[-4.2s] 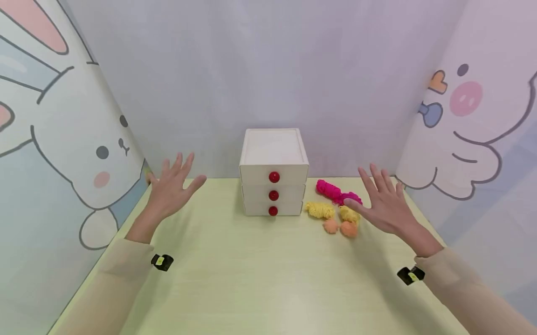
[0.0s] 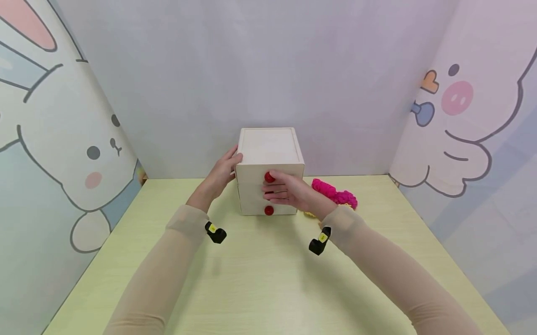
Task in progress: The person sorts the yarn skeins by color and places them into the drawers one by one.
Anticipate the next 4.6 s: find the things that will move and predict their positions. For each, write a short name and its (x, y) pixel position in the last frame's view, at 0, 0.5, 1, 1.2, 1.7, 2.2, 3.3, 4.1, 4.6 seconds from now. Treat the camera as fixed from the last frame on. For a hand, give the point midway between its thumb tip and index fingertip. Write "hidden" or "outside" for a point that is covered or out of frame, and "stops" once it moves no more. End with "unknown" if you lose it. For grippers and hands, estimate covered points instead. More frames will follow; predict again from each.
white top drawer with red knob: (269, 175) (269, 176) (270, 180) (271, 183) (271, 187) (271, 192) (272, 200) stops
right hand: (267, 179) (268, 180) (268, 184) (268, 187) (269, 195) (269, 202) (270, 215) (297, 231) (329, 224)

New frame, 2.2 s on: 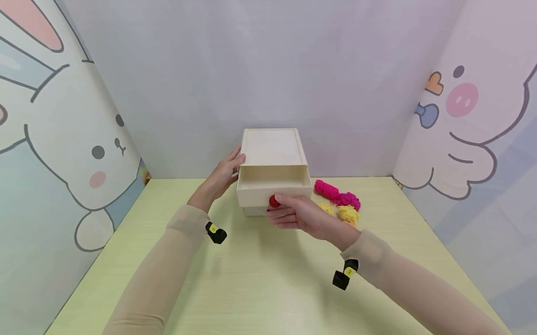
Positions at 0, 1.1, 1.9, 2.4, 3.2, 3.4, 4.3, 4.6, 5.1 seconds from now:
small orange yarn skein: (328, 227) (328, 227) (328, 227) (328, 227) (328, 227) (328, 227) (331, 225) (334, 218) (332, 193)
right hand: (272, 203) (273, 215) (300, 232) (332, 225) (328, 225) (327, 227) (328, 227) (332, 221) (331, 196)

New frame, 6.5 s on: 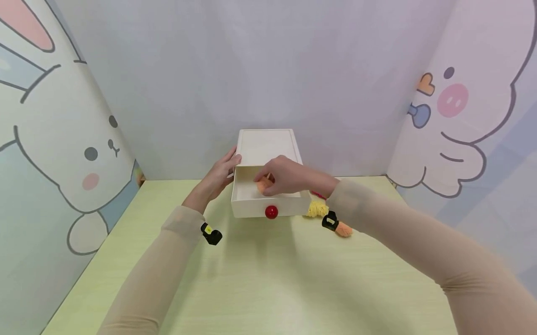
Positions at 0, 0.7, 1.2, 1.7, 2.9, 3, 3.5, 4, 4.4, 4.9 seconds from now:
small orange yarn skein: (264, 185) (251, 191) stops
right hand: (259, 188) (247, 195) (246, 194) (277, 183) (340, 225) (340, 227) (341, 233) stops

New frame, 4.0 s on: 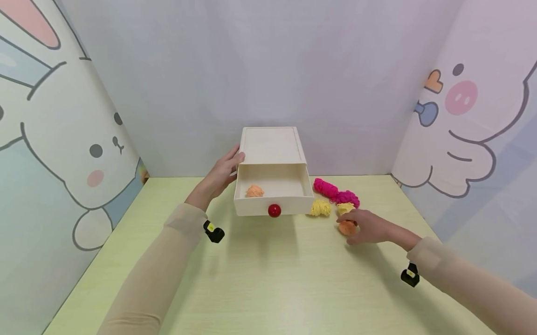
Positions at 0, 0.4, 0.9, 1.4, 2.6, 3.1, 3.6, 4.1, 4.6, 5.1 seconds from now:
round orange yarn skein: (347, 228) (346, 229) (346, 230) (345, 221) (327, 180) (305, 173) (290, 179) (283, 184) (280, 189) (279, 191)
right hand: (344, 235) (345, 234) (344, 235) (345, 226) (324, 184) (302, 177) (286, 182) (280, 188) (274, 195) (273, 197)

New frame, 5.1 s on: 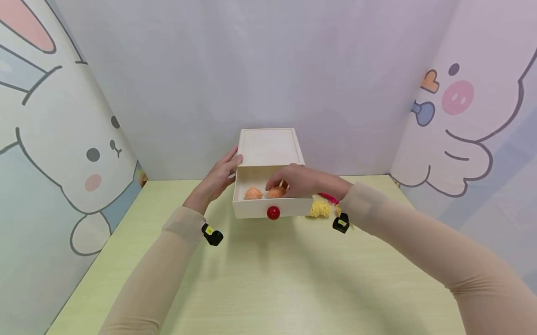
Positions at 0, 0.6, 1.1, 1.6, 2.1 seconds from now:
right hand: (271, 199) (288, 181) (315, 182) (316, 211) (300, 229)

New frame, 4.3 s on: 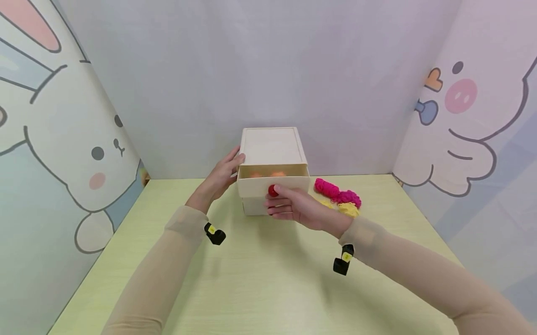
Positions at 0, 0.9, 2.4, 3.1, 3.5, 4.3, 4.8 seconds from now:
white top drawer with red knob: (274, 186) (272, 177) stops
right hand: (269, 194) (269, 182) (268, 180) (280, 185) (282, 195) (268, 197) (268, 198)

